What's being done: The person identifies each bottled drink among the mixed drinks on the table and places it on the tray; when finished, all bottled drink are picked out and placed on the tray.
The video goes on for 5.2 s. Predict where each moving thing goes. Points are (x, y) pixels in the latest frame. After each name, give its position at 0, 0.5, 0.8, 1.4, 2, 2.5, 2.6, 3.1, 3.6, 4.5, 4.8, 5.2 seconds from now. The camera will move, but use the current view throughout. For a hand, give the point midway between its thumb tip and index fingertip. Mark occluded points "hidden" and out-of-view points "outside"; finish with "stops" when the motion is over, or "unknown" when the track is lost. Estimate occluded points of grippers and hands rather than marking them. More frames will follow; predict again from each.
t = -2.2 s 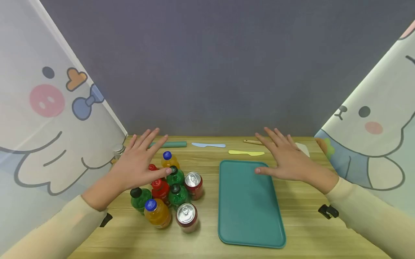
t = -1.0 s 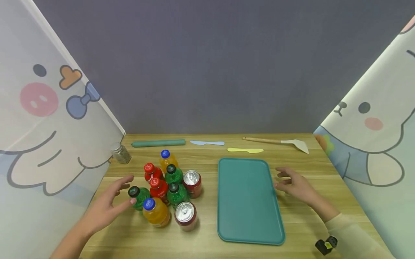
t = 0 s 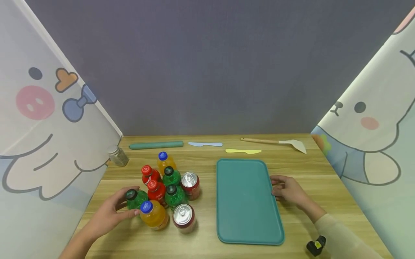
green bottle with black cap: (136, 199) (136, 200) (137, 199) (126, 189) (143, 154) (199, 151) (208, 150) (242, 146) (257, 150) (263, 159) stops
left hand: (135, 202) (135, 203) (134, 203) (119, 188) (138, 153) (201, 146) (211, 145) (248, 141) (264, 145) (269, 156) (270, 156) (266, 155)

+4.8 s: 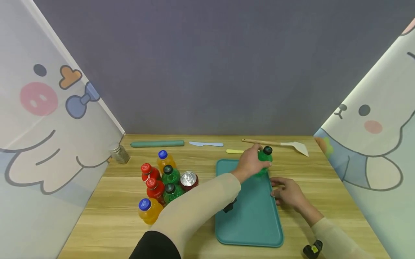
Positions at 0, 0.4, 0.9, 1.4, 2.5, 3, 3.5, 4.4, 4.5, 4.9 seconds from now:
red cola bottle: (150, 173) (150, 173) (150, 173) (150, 173) (150, 173) (149, 171) (149, 171) (132, 162) (132, 158) (148, 151)
left hand: (270, 158) (266, 156) (240, 155) (191, 146) (149, 169) (147, 175) (146, 175) (124, 158) (123, 155) (139, 145)
right hand: (274, 190) (275, 190) (276, 196) stops

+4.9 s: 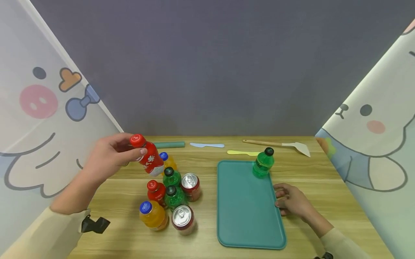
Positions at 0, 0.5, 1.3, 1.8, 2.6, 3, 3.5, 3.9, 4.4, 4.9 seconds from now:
red cola bottle: (148, 155) (187, 147) (228, 151) (240, 154) (248, 161) stops
left hand: (139, 147) (185, 140) (234, 145) (246, 148) (255, 156) (255, 157) (250, 161) (225, 159) (180, 171) (151, 192)

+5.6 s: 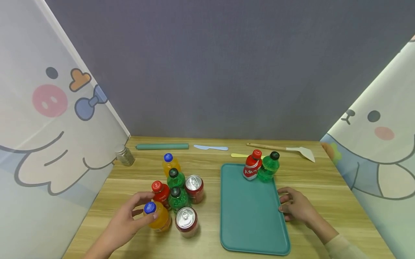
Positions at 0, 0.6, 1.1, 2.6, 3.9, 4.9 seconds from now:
orange bottle with blue cap: (158, 217) (157, 216) (157, 216) (167, 191) (226, 157) (236, 164)
left hand: (153, 208) (153, 213) (152, 214) (157, 185) (231, 148) (241, 157)

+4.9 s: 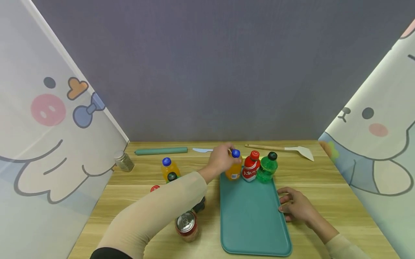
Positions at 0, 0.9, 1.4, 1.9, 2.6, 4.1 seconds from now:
red cola bottle: (156, 189) (156, 189) (156, 189) (156, 189) (156, 189) (160, 197)
left hand: (239, 158) (239, 159) (232, 157) (211, 157) (168, 180) (159, 199)

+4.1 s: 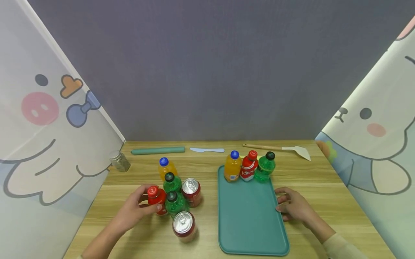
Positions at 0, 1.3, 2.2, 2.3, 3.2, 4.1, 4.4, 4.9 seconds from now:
red cola bottle: (157, 199) (151, 198) (157, 186) (160, 184) (197, 167) (248, 170) (259, 177) (267, 188)
left hand: (156, 199) (148, 197) (151, 182) (154, 179) (194, 163) (254, 164) (265, 173) (273, 185)

